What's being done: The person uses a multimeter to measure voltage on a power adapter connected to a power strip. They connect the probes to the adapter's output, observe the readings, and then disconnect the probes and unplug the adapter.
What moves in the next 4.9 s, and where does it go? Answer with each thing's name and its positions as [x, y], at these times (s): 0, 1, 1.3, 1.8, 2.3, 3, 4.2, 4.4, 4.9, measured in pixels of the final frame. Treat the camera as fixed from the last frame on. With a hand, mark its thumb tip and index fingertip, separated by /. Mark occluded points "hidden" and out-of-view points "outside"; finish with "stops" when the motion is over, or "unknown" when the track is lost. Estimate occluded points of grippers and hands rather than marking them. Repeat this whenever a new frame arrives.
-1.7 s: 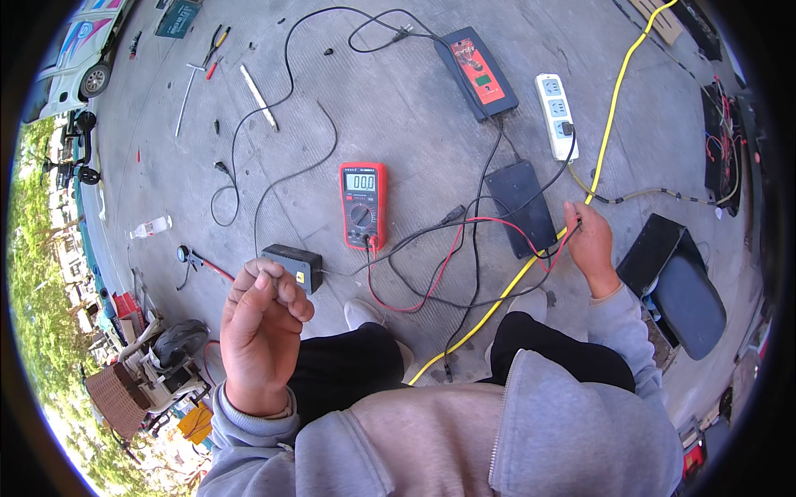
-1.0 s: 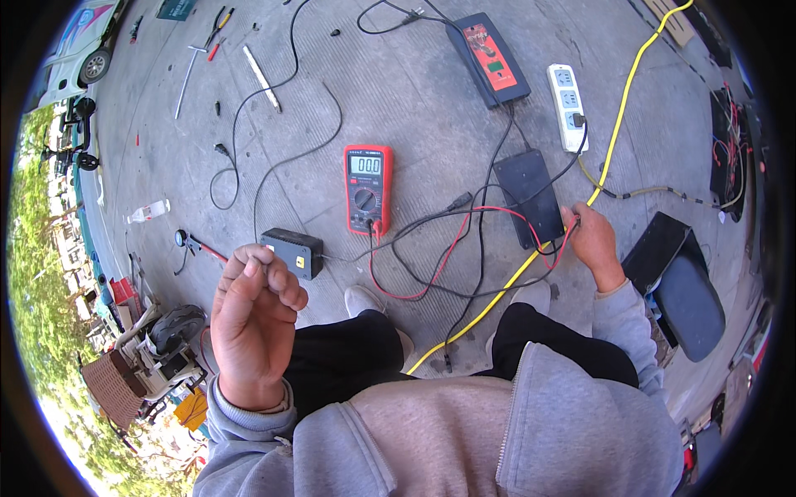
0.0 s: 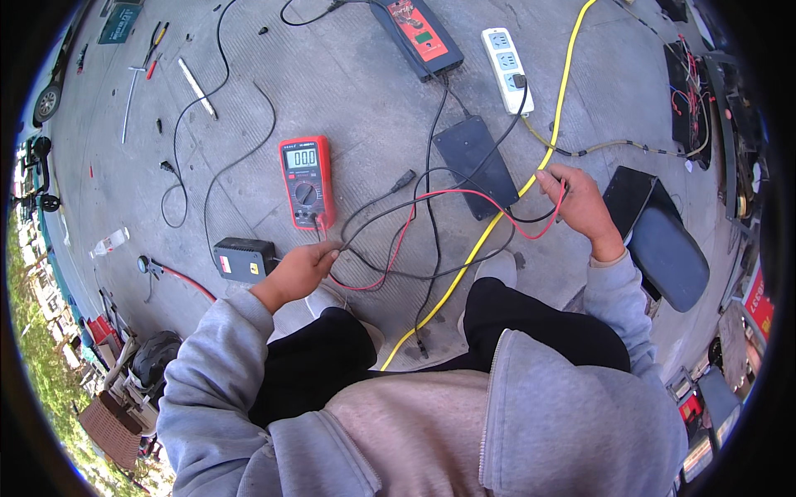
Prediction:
red and black multimeter probes: [556, 185] [565, 108] [396, 86] [383, 128] stops
black power adapter brick: [475, 166] [475, 166] [475, 166] [475, 166] [475, 166] [482, 156] [528, 233] [559, 262] [586, 283]
black power cord with stripped end: [417, 200] [393, 227] [390, 230] [383, 215] [381, 212] [398, 210] [404, 208] [411, 203] [411, 203]
left hand: [334, 257]/[339, 247] [292, 309]/[310, 299] [292, 316]/[313, 308] [274, 286]/[292, 279] [267, 262]/[280, 256] [273, 263]/[285, 255] [298, 260]/[298, 252] [275, 240]/[278, 231] [348, 292]/[363, 277]
right hand: [537, 177]/[549, 187] [552, 121]/[554, 109] [388, 109]/[377, 82] [469, 194]/[478, 184] [512, 275]/[519, 262] [492, 204]/[521, 141] [527, 257]/[557, 203] [551, 281]/[588, 240] [585, 284]/[612, 254]

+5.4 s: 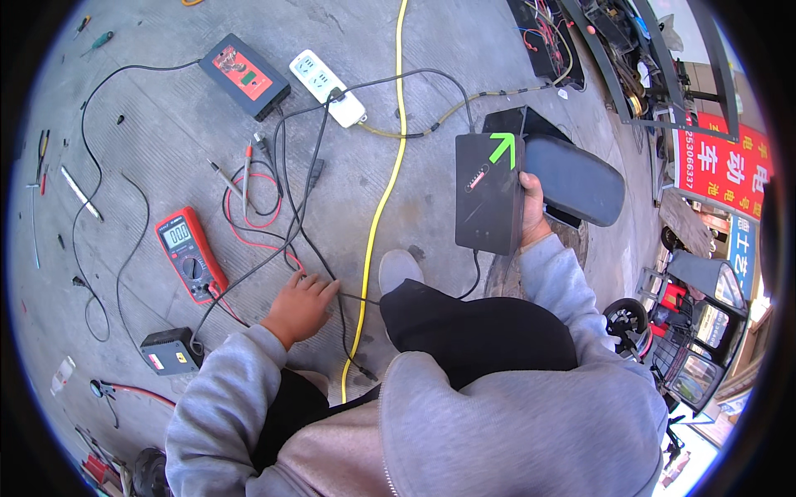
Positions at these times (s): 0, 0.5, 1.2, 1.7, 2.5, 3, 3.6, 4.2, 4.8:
black power adapter brick: [488, 193] [467, 86] [451, 67] [458, 75] stops
black adapter output cable with connector: [316, 174] [371, 305] [346, 289] [318, 301] [342, 307] [344, 299] [305, 328] [333, 231] [337, 200]
black adapter mains cord with plug: [262, 147] [262, 147] [262, 147] [262, 147] [291, 160] [352, 210] [350, 195] [422, 168] [422, 168]
left hand: [326, 313]/[337, 285] [368, 324]/[368, 310] [350, 310]/[351, 303] [346, 257]/[356, 266] [350, 313]/[350, 315] [352, 305]/[351, 305] [332, 278]/[343, 288] [292, 194]/[321, 184] [340, 215]/[333, 180]
right hand: [523, 173]/[492, 168] [454, 72]/[482, 51] [429, 72]/[448, 51] [381, 222]/[376, 220] [369, 112]/[365, 97] [416, 171]/[403, 148] [418, 195]/[407, 191] [333, 242]/[319, 220] [337, 208]/[329, 191]

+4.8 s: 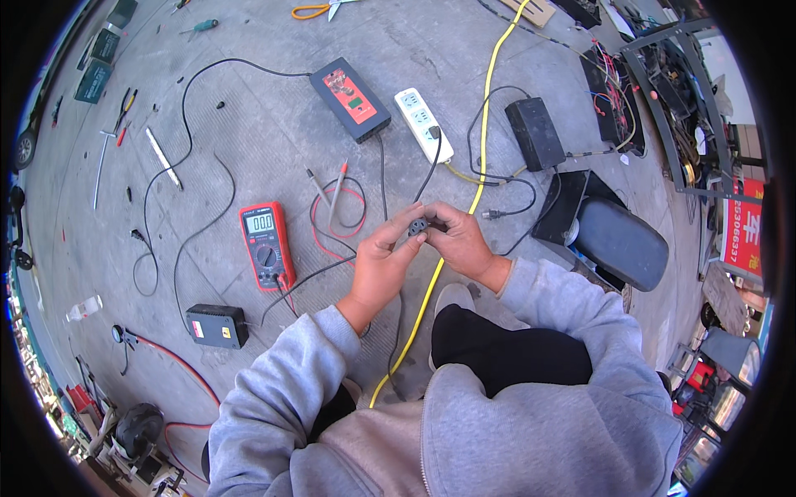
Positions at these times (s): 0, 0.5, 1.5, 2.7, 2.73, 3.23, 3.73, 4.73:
left hand: [421, 239]/[421, 209] [420, 240]/[421, 212] [415, 234]/[413, 210] [405, 225]/[410, 219] [405, 225]/[410, 221] [399, 225]/[410, 217] [407, 228]/[412, 214] [414, 231]/[413, 213]

